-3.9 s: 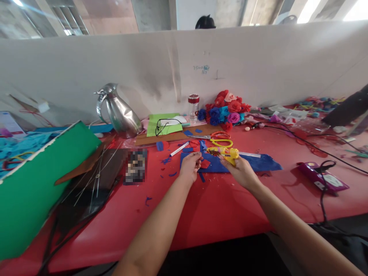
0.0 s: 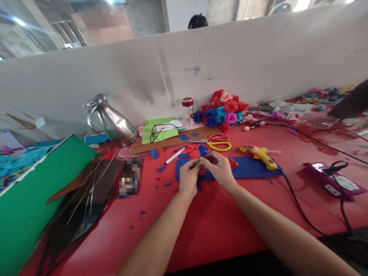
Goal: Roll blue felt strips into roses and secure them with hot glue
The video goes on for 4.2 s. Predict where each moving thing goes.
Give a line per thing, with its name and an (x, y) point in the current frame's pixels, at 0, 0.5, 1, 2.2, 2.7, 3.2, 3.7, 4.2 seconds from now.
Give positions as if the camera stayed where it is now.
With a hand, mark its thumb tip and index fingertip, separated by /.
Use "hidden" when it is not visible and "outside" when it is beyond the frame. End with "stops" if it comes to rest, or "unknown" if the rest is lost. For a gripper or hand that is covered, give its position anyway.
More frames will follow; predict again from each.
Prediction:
small blue felt rose with red center: (203, 152) (202, 156) (207, 150) (202, 155) (209, 159) (197, 156) (203, 160) (202, 157)
left hand: (206, 160)/(205, 160) (207, 162)/(205, 162) (206, 160)/(202, 163) (202, 159)/(201, 161) (204, 160)/(204, 164) (200, 159)/(198, 158) (197, 157)/(199, 162) (199, 157)/(199, 160)
right hand: (202, 159)/(205, 162) (201, 162)/(202, 162) (204, 157)/(205, 162) (214, 153)/(213, 157) (212, 153)/(212, 158) (210, 155)/(211, 161) (208, 154)/(210, 161) (207, 156)/(208, 161)

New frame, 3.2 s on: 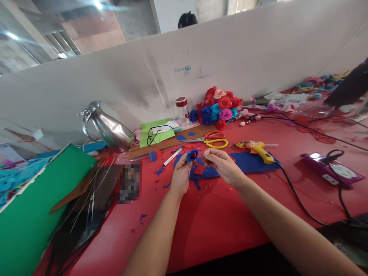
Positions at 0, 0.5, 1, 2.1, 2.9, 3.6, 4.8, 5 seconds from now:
small blue felt rose with red center: (193, 156) (198, 160) stops
right hand: (204, 154)/(206, 160) (203, 154)/(205, 160) (202, 156)/(203, 160) (202, 160)/(202, 161) (204, 157)/(203, 153) (203, 155)/(201, 156) (205, 152)/(207, 159) (204, 154)/(207, 160)

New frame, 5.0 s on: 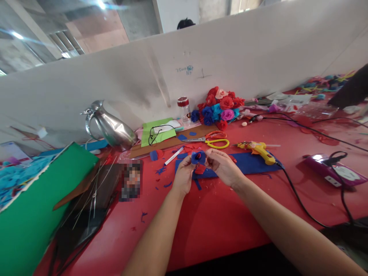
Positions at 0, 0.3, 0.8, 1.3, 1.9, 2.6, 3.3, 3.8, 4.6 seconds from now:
left hand: (200, 160)/(199, 158) (199, 161)/(197, 158) (207, 164)/(205, 167) (196, 160)/(199, 158) (194, 159)/(197, 158) (195, 159)/(195, 159) (196, 160)/(195, 160) (197, 161)/(196, 161) (198, 162)/(199, 161)
right hand: (205, 154)/(208, 160) (202, 158)/(206, 162) (207, 155)/(209, 155) (208, 153)/(206, 160) (205, 156)/(208, 160) (202, 159)/(206, 163) (206, 156)/(209, 158) (201, 161)/(202, 160) (203, 161)/(202, 161)

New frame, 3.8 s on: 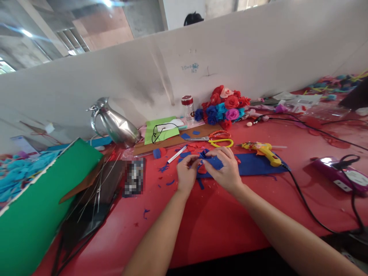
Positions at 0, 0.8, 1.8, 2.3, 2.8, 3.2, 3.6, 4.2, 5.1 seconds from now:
small blue felt rose with red center: (204, 154) (206, 155) (206, 155) (198, 152) (195, 151) (197, 153) (199, 155) (201, 153) (204, 154)
right hand: (205, 160)/(206, 160) (207, 160)/(206, 161) (205, 161)/(206, 162) (213, 156)/(212, 160) (212, 157)/(212, 161) (211, 157)/(211, 161) (211, 158)/(210, 162) (210, 157)/(208, 156) (208, 158)/(211, 159)

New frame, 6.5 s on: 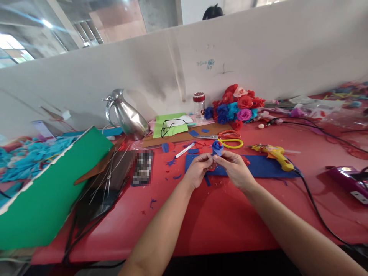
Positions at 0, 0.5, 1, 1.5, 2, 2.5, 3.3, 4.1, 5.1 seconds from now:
small blue felt rose with red center: (217, 148) (221, 147) (219, 146) (218, 147) (215, 149) (214, 150) (214, 149) (210, 153) (210, 153)
left hand: (216, 159)/(212, 164) (217, 158)/(213, 160) (216, 157)/(214, 160) (216, 157)/(212, 162) (212, 154)/(208, 161) (211, 155)/(207, 162) (205, 149)/(207, 157) (205, 153)/(202, 158) (205, 152)/(203, 156)

